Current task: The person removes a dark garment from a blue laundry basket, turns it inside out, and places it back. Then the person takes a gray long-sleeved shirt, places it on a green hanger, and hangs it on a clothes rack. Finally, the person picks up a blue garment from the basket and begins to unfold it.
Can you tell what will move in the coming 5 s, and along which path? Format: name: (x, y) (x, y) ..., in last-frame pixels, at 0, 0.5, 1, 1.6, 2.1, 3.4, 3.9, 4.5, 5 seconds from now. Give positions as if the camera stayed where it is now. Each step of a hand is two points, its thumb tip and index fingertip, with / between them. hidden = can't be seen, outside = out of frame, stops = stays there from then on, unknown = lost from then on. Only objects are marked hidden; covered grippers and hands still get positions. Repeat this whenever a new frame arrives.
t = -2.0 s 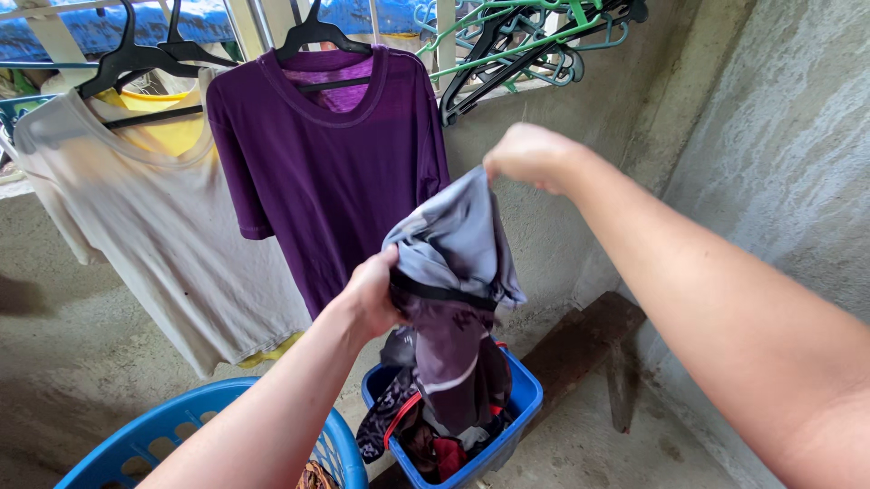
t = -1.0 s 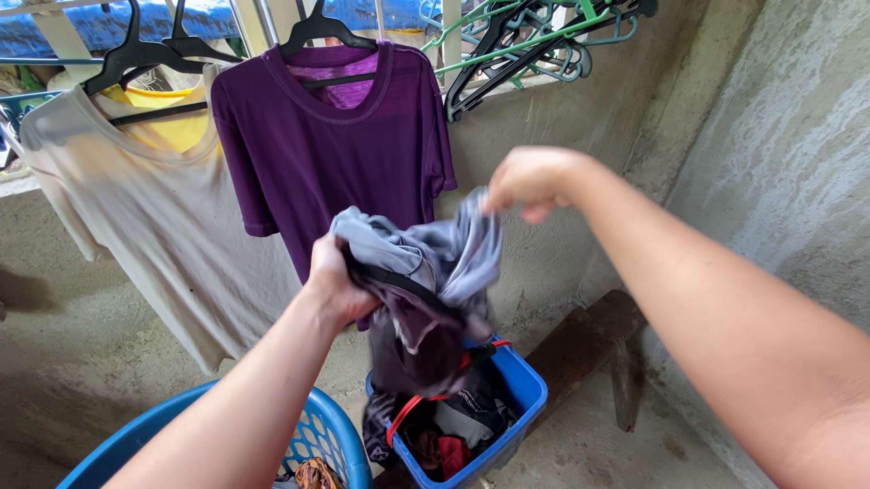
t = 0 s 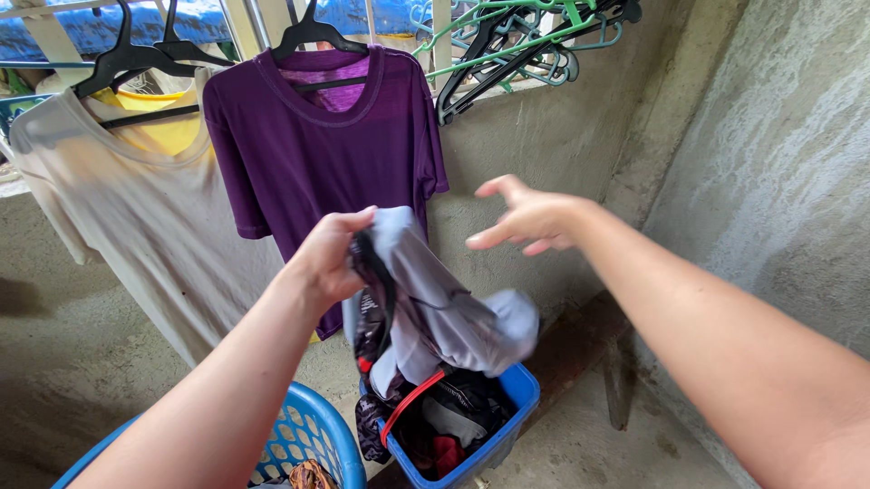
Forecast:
gray long-sleeved shirt with dark print: (428, 312) (452, 265) (439, 279) (448, 308) (440, 303) (432, 294) stops
left hand: (378, 200)/(397, 213) (370, 235)/(390, 246) (431, 120)/(449, 139) (420, 194)/(436, 210) (420, 234)/(410, 247) (393, 176)/(406, 180) (396, 170)/(407, 177) (401, 197)/(422, 199) (423, 176)/(428, 181)
right hand: (476, 247)/(487, 189) (507, 134)/(504, 139) (430, 199)/(420, 205) (443, 227)/(427, 236) (451, 193)/(462, 195) (454, 191)/(463, 170) (427, 213)/(419, 195) (450, 184)/(443, 194) (435, 183)/(441, 201)

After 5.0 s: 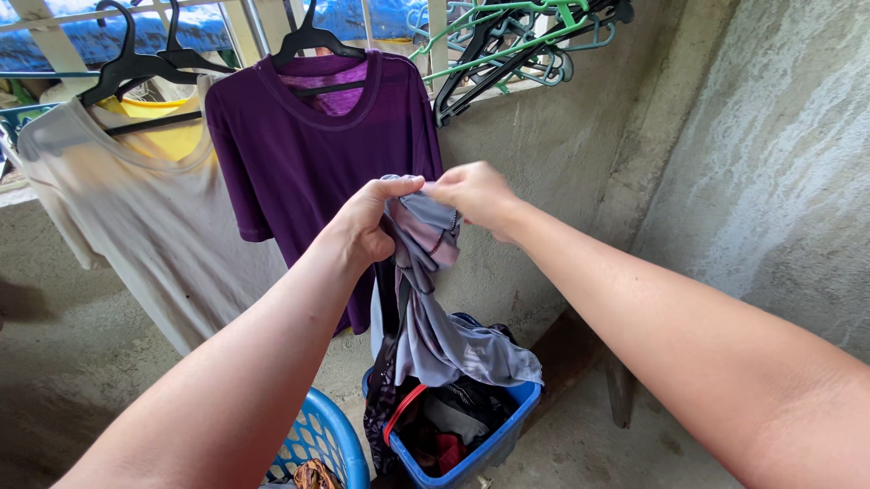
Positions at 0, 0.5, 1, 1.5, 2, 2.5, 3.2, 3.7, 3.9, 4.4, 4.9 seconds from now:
gray long-sleeved shirt with dark print: (428, 292) (419, 294) (423, 295) (431, 296) (423, 300) (421, 288) (439, 305) (435, 319) (437, 297) (439, 258) (422, 306)
left hand: (420, 177)/(424, 182) (403, 216)/(409, 224) (381, 198)/(416, 194) (411, 215)/(433, 229) (396, 179)/(415, 193) (405, 221)/(406, 234) (421, 280)/(418, 253) (418, 231)/(432, 236) (433, 199)/(438, 194) (429, 276)/(416, 281) (435, 189)/(430, 208)
right hand: (432, 184)/(438, 202) (456, 153)/(459, 165) (454, 225)/(454, 229) (454, 180)/(445, 191) (451, 181)/(449, 196) (496, 133)/(497, 154) (463, 176)/(452, 184) (459, 276)/(440, 233) (454, 253)/(442, 244) (438, 121)/(428, 127) (434, 260)/(427, 246)

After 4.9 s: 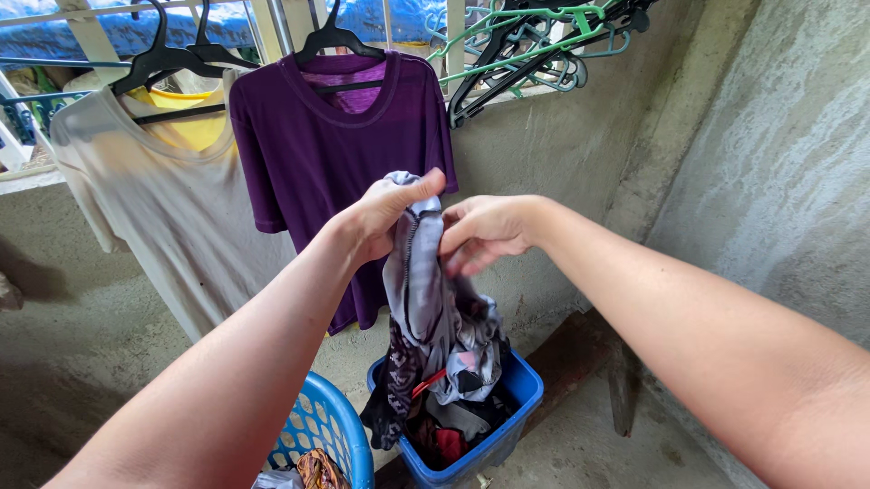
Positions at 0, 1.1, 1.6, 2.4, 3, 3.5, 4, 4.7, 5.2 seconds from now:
left hand: (446, 184)/(440, 203) (429, 197)/(428, 213) (409, 253)/(403, 263) (436, 228)/(432, 224) (419, 190)/(435, 210) (430, 214)/(432, 216) (446, 224)/(444, 222) (405, 214)/(421, 222) (428, 242)/(430, 257)
right hand: (442, 254)/(435, 241) (437, 245)/(438, 252) (494, 223)/(465, 230) (449, 221)/(444, 224) (473, 219)/(468, 225) (438, 249)/(424, 247) (440, 250)/(435, 245) (442, 209)/(442, 226) (465, 180)/(454, 201)

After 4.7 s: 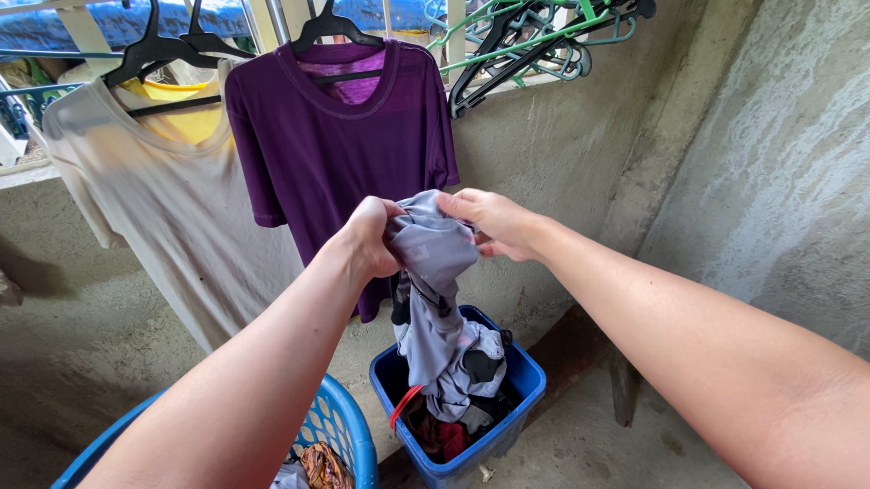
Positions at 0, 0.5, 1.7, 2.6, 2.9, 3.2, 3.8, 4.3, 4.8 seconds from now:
left hand: (403, 206)/(419, 214) (426, 235)/(429, 249) (442, 223)/(439, 226) (433, 208)/(433, 226) (422, 233)/(428, 235) (454, 217)/(446, 245) (420, 233)/(431, 238) (436, 221)/(431, 244) (403, 217)/(419, 221)
right hand: (441, 200)/(441, 218) (464, 171)/(453, 192) (455, 199)/(449, 205) (459, 192)/(457, 175) (453, 211)/(454, 210) (448, 214)/(460, 207) (468, 246)/(454, 232) (442, 216)/(444, 217) (458, 244)/(443, 225)

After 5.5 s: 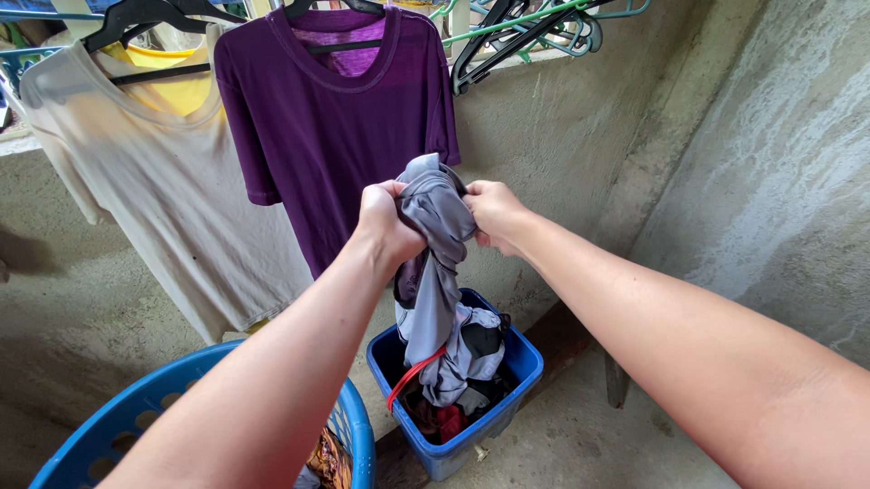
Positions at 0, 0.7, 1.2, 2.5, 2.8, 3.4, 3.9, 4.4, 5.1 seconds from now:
gray long-sleeved shirt with dark print: (435, 278) (428, 269) (431, 271) (422, 290) (453, 274) (455, 246) (456, 225) (467, 223) (466, 224)
left hand: (403, 186)/(427, 180) (410, 192)/(420, 200) (420, 192)/(432, 202) (367, 189)/(376, 206) (427, 147)/(429, 156) (396, 133)/(402, 120) (410, 219)/(412, 198) (405, 207)/(392, 203) (366, 141)/(360, 70)
right hand: (454, 200)/(451, 204) (446, 180)/(454, 184) (524, 120)/(527, 146) (531, 199)/(546, 189) (439, 217)/(447, 167) (430, 169)/(441, 122) (461, 46)/(451, 2) (494, 48)/(489, 42) (535, 123)/(506, 103)

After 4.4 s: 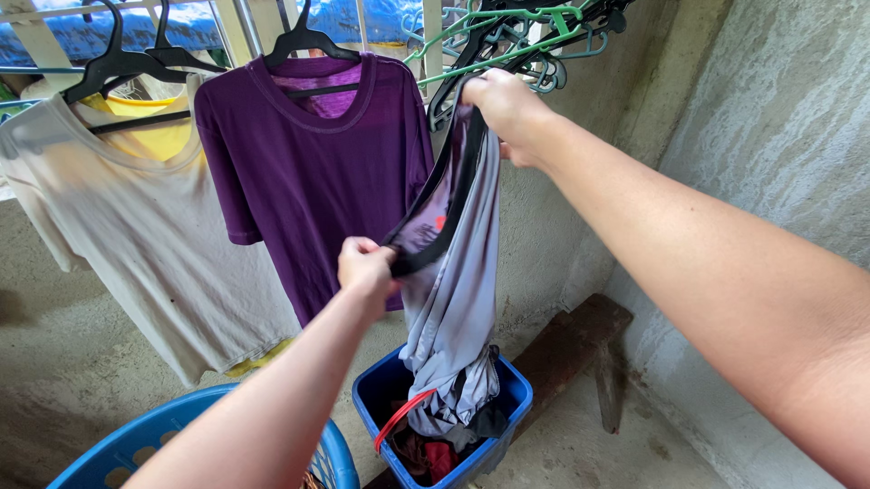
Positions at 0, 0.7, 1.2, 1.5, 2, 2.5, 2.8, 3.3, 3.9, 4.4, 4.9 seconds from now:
gray long-sleeved shirt with dark print: (451, 265) (451, 266) (438, 249) (452, 289) (470, 285) (463, 256) (468, 251) (466, 252) (473, 255) (471, 270) (463, 288)
green plastic hanger: (500, 34) (500, 34) (500, 34) (500, 34) (500, 34) (500, 34) (500, 34) (503, 50) (510, 26) (507, 54) (521, 135)
left hand: (392, 252)/(379, 248) (351, 193)/(345, 129) (338, 125)/(335, 115) (390, 208)/(383, 189) (452, 166)/(450, 163) (455, 169)/(456, 166) (460, 167)/(461, 163) (453, 162)/(455, 160) (455, 160)/(457, 157) (442, 171)/(444, 166) (414, 184)/(411, 157)
right hand: (466, 106)/(461, 101) (510, 169)/(482, 152) (516, 130)/(484, 93) (520, 191)/(486, 185) (515, 167)/(495, 161) (545, 62)/(545, 14) (553, 56)/(546, 20) (542, 56)/(543, 39) (539, 30)/(537, 20) (530, 64)/(527, 63) (532, 154)/(534, 161)

